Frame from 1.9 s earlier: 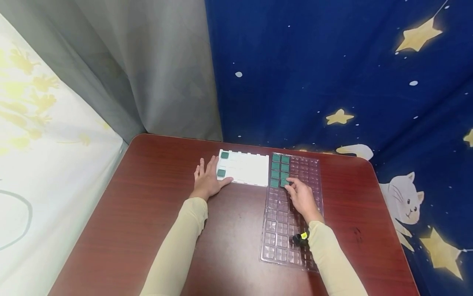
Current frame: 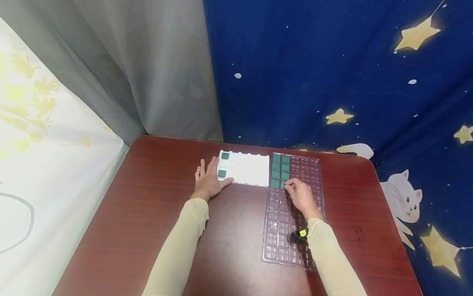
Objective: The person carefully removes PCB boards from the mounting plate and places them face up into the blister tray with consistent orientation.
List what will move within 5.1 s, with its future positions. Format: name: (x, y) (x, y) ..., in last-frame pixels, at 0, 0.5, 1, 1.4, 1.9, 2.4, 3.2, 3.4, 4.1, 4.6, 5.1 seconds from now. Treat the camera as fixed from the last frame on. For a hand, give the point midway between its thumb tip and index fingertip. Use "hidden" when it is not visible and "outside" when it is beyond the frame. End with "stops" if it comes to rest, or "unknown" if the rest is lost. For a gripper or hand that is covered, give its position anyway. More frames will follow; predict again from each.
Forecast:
right hand: (282, 185) (278, 183) (262, 174) (249, 166) (233, 160) (224, 158) stops

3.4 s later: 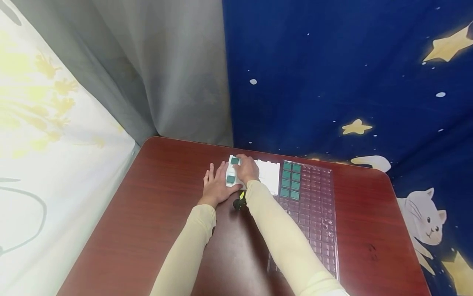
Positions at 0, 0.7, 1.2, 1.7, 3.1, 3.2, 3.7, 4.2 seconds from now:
small green square PCB: (234, 161) (235, 161) (236, 160) (236, 163) (260, 170) (262, 171) (275, 176) (284, 185)
right hand: (231, 160) (231, 160) (232, 160) (233, 162) (257, 169) (259, 171) (272, 176) (281, 184)

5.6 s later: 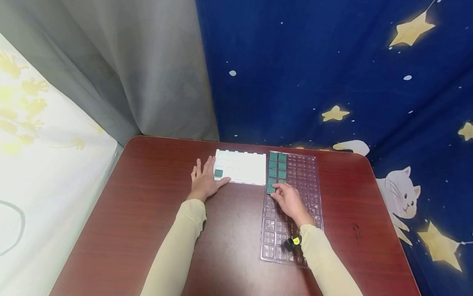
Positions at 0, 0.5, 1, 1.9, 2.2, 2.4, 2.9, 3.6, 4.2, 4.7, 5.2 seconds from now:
right hand: (268, 190) (268, 190) (268, 190) (268, 189) (268, 187) (266, 182) (247, 164) (224, 163) (220, 169) (217, 171) (215, 173)

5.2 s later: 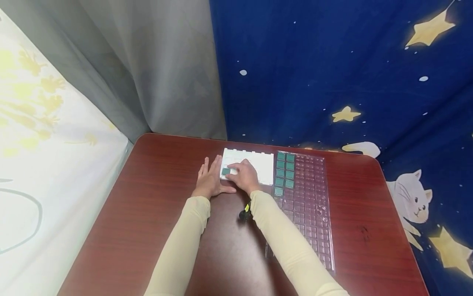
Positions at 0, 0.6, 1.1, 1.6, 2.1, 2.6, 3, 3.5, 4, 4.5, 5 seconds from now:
small green square PCB: (226, 172) (226, 172) (226, 172) (227, 170) (236, 168) (245, 174) (257, 174) (286, 180) (289, 191) stops
right hand: (222, 172) (222, 172) (222, 172) (222, 171) (231, 169) (241, 174) (254, 175) (282, 181) (286, 192) stops

